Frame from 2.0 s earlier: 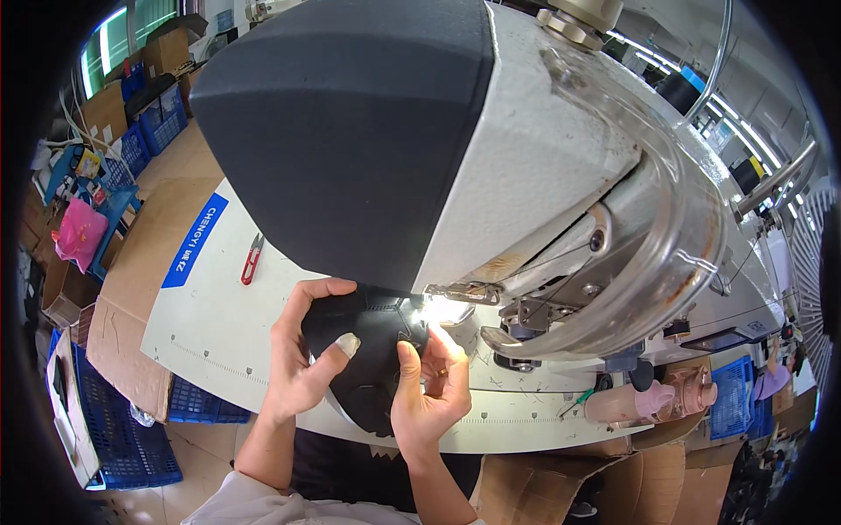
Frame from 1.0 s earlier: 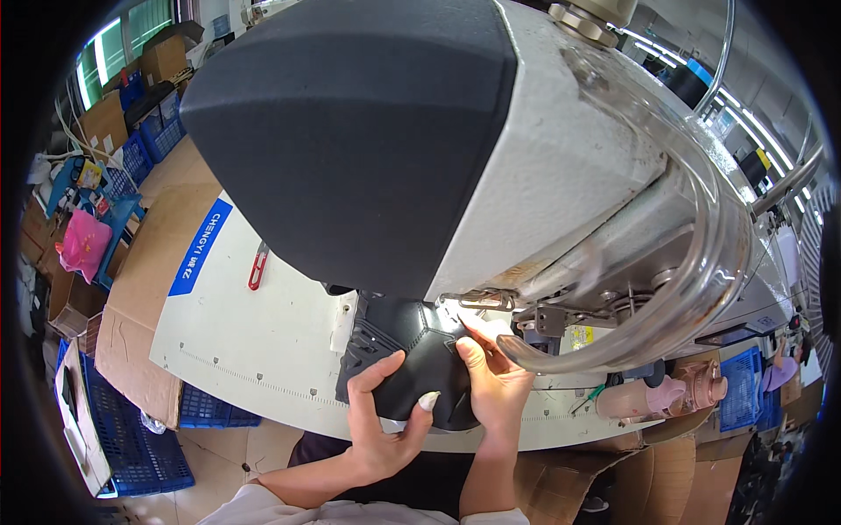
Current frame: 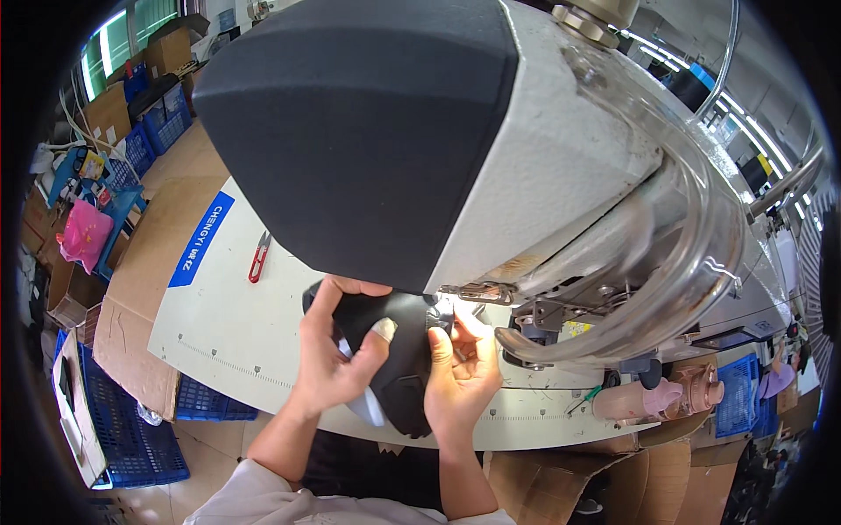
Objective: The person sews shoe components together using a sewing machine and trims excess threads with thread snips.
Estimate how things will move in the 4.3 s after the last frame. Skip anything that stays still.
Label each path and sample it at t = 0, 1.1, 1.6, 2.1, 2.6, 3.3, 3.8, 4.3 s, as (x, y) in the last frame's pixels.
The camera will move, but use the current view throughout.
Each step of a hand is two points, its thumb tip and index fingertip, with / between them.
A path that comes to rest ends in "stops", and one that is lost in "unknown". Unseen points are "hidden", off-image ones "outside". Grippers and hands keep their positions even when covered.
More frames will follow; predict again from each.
black shoe upper: (394, 349) (364, 323) (364, 314) (380, 340) (389, 358) (399, 375) (388, 346) (402, 384)
left hand: (379, 330)/(377, 290) (364, 271)/(377, 246) (345, 247)/(352, 210) (356, 306)/(353, 272) (413, 324)/(394, 304) (405, 302)/(388, 265) (387, 285)/(381, 263) (435, 339)/(403, 290)
right hand: (433, 339)/(452, 316) (406, 343)/(441, 317) (391, 341)/(441, 308) (433, 357)/(455, 333) (418, 357)/(424, 349) (428, 353)/(429, 342) (455, 349)/(460, 339) (447, 383)/(426, 417)

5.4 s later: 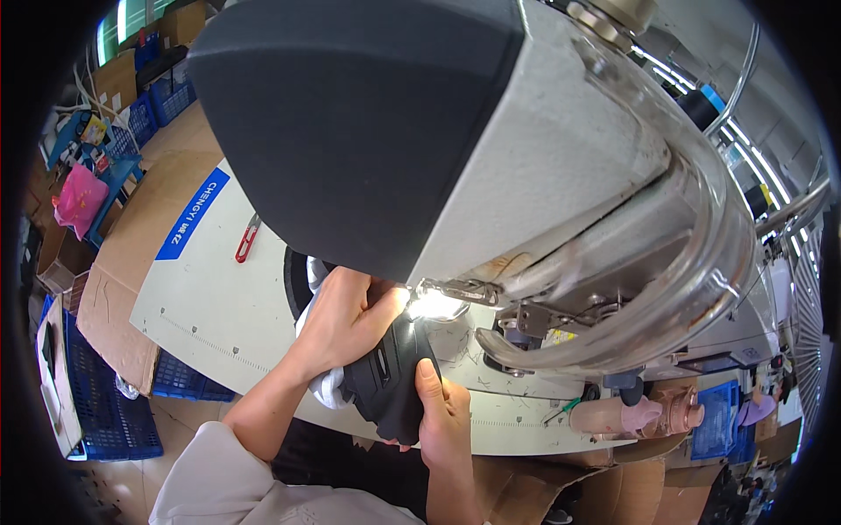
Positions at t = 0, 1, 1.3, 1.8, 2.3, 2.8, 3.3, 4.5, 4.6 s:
black shoe upper: (384, 357) (382, 342) (372, 341) (362, 297) (278, 334) (318, 349) (322, 367) (349, 329) (346, 329)
left hand: (392, 296)/(391, 280) (383, 263)/(390, 269) (380, 264)/(380, 279) (325, 359)/(366, 341) (185, 260)/(208, 248) (288, 412)/(293, 391) (276, 378)/(303, 329) (378, 228)/(383, 216) (379, 217)/(384, 205)
right hand: (430, 365)/(396, 402) (446, 333)/(404, 373) (429, 339)/(393, 363) (435, 342)/(387, 350) (279, 388)/(300, 361) (358, 393)/(379, 396) (365, 395)/(395, 394) (406, 323)/(414, 322) (404, 321)/(412, 323)

